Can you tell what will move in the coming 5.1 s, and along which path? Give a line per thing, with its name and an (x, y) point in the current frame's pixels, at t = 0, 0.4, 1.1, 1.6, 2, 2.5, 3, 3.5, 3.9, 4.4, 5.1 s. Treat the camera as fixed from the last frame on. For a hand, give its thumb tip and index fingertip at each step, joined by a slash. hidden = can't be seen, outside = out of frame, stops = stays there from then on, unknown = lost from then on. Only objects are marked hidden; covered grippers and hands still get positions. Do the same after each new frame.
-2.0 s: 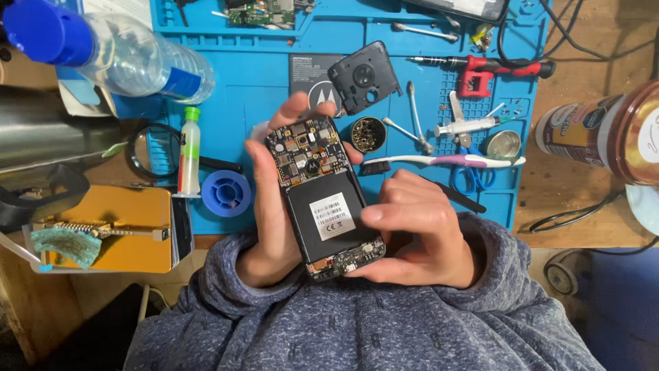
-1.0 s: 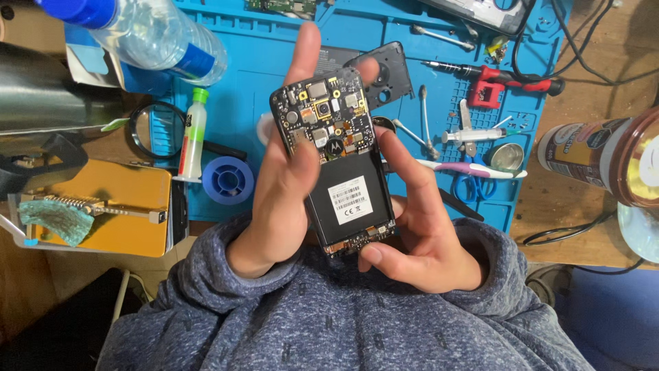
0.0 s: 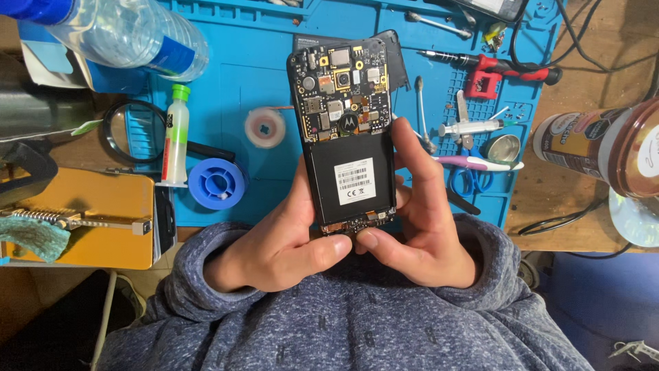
left hand: (345, 246)/(354, 146) (349, 233)/(350, 140) (354, 239)/(353, 151) (356, 225)/(349, 150) (355, 225)/(347, 148) (354, 227)/(337, 155) (356, 228)/(338, 155) (356, 228)/(340, 152) (360, 228)/(346, 171) (354, 230)/(355, 149) (336, 225)/(357, 147)
right hand: (364, 240)/(406, 134) (374, 230)/(399, 128) (366, 231)/(395, 126) (385, 220)/(396, 124) (370, 219)/(374, 139) (370, 217)/(364, 166) (369, 217)/(371, 182) (372, 217)/(370, 186) (374, 214)/(373, 184) (386, 220)/(359, 182) (395, 218)/(365, 174)

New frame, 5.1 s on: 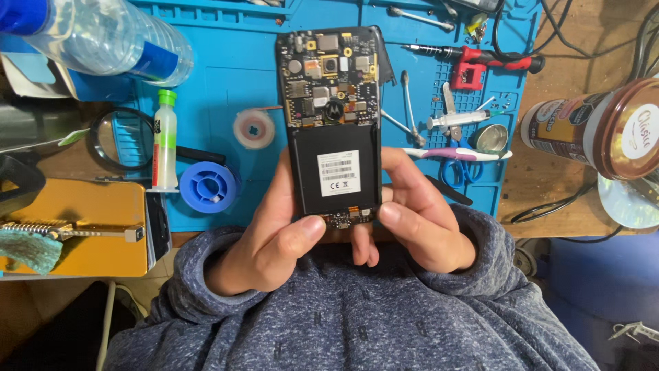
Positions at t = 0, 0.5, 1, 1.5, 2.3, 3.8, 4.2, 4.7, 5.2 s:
opened smartphone with exposed circuit board: (333, 131) (230, 108) (326, 153) (313, 180) (323, 192) (300, 219) (302, 223) (309, 216) (311, 222)
left hand: (326, 223)/(344, 145) (255, 221)/(234, 129) (330, 250)/(323, 158) (319, 258)/(317, 189) (311, 265)/(325, 204) (240, 215)/(335, 145) (245, 221)/(335, 153) (253, 216)/(334, 151) (258, 224)/(341, 160)
right hand: (385, 213)/(354, 171) (404, 242)/(415, 227) (394, 251)/(407, 239) (360, 251)/(357, 239) (344, 289)/(357, 237) (472, 101)/(486, 78) (553, 49)/(548, 65) (558, 44)/(556, 67) (540, 42)/(538, 44)

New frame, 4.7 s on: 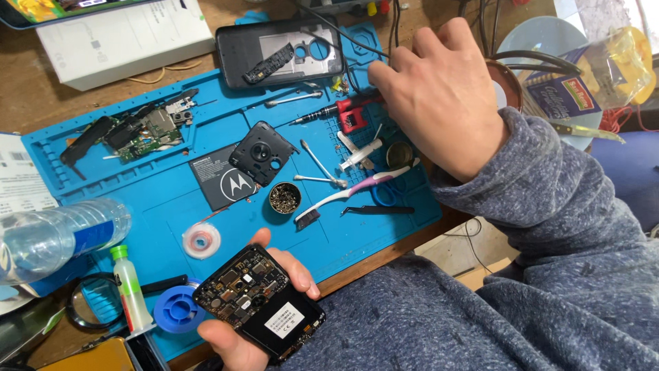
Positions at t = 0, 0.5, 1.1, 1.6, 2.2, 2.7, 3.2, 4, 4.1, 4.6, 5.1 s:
opened smartphone with exposed circuit board: (259, 302) (262, 307) (265, 301) (283, 263) (275, 298) (279, 299) (279, 291) (264, 273) (264, 272) (253, 272) (331, 307)
red and black precision screwdriver: (348, 104) (338, 114) (429, 118) (441, 115) (414, 127) (416, 128) (444, 120) (465, 164) (457, 176) (380, 203) (390, 199)
left hand: (205, 331)/(265, 236) (209, 336)/(274, 239) (215, 330)/(277, 237) (243, 290)/(289, 214) (251, 290)/(299, 239) (274, 290)/(300, 243) (257, 278)/(311, 246) (244, 295)/(282, 241) (248, 293)/(285, 240) (266, 289)/(287, 248) (362, 351)/(341, 277)
right hand: (396, 76)/(401, 94) (380, 83)/(377, 86) (433, 122)/(443, 97) (479, 148)/(479, 127) (446, 168)/(450, 144) (450, 169)/(454, 142) (506, 157)/(508, 134) (547, 174)/(537, 146) (538, 185)/(527, 155) (429, 204)/(434, 183) (431, 202)/(431, 197)

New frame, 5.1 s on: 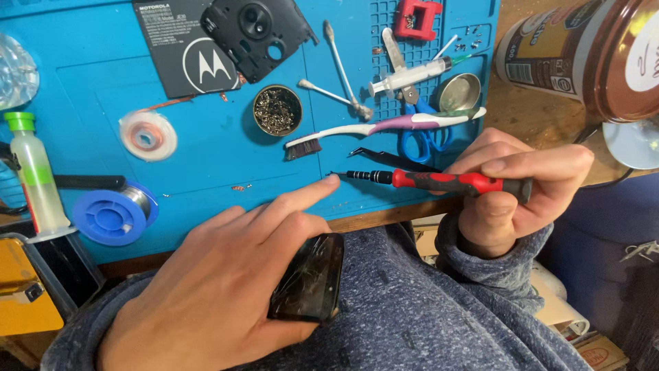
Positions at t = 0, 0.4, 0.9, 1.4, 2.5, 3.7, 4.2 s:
opened smartphone with exposed circuit board: (307, 278) (304, 278) (308, 277) (169, 227) (91, 210) stops
red and black precision screwdriver: (435, 181) (444, 186) (441, 186) (445, 190) (385, 225) stops
left hand: (329, 335)/(330, 249) (311, 333)/(318, 253) (317, 339)/(325, 247) (28, 242)/(232, 177) outside/(127, 134) outside/(138, 139) outside/(142, 139)
right hand: (493, 204)/(482, 184) (514, 211)/(516, 180) (508, 209)/(509, 174) (541, 211)/(532, 185) (410, 240)/(447, 221) (406, 239)/(441, 221) (410, 239)/(447, 226)

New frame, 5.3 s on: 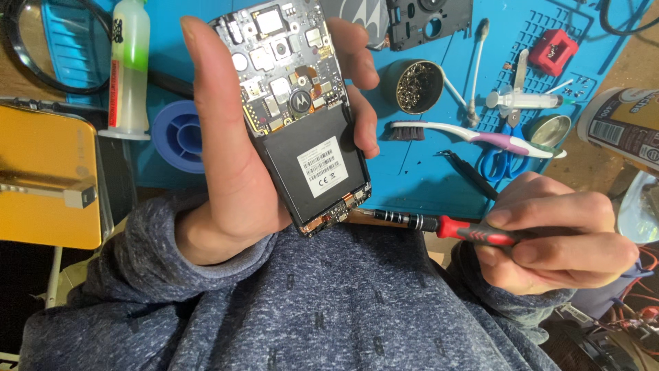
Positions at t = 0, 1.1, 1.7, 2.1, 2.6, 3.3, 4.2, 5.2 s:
opened smartphone with exposed circuit board: (293, 120) (297, 122) (337, 149) (367, 201) (327, 154) (371, 190) (352, 172) (352, 172)
red and black precision screwdriver: (461, 229) (478, 231) (549, 202) (584, 203) (591, 179) (577, 174) (550, 204) (529, 223)
left hand: (199, 64)/(363, 51) (188, 57)/(367, 57) (299, 139)/(379, 66) (337, 154)/(404, 129) (347, 136)/(333, 90) (356, 147)/(416, 99) (404, 183)/(401, 136) (429, 231)/(401, 210)
right hand: (484, 252)/(539, 260) (494, 254)/(546, 266) (609, 245)/(626, 224) (626, 241)/(650, 230) (647, 235)/(638, 216) (626, 227)/(625, 205) (603, 247)/(606, 229) (594, 261)/(592, 242)

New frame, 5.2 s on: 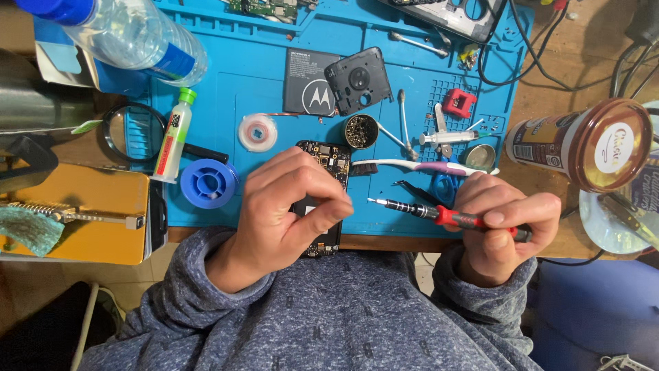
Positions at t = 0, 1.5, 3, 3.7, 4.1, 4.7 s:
red and black precision screwdriver: (451, 217) (439, 226) (460, 190) (502, 199) (490, 200) (504, 218)
left hand: (351, 212)/(343, 210) (351, 213)/(345, 204) (305, 243)/(309, 237) (325, 253)/(317, 221) (327, 248)/(318, 217) (349, 216)/(349, 210)
right hand: (496, 236)/(500, 226) (481, 242)/(494, 233) (471, 223)/(503, 211) (558, 235)/(554, 220) (549, 232)/(549, 221) (563, 252)/(563, 241)

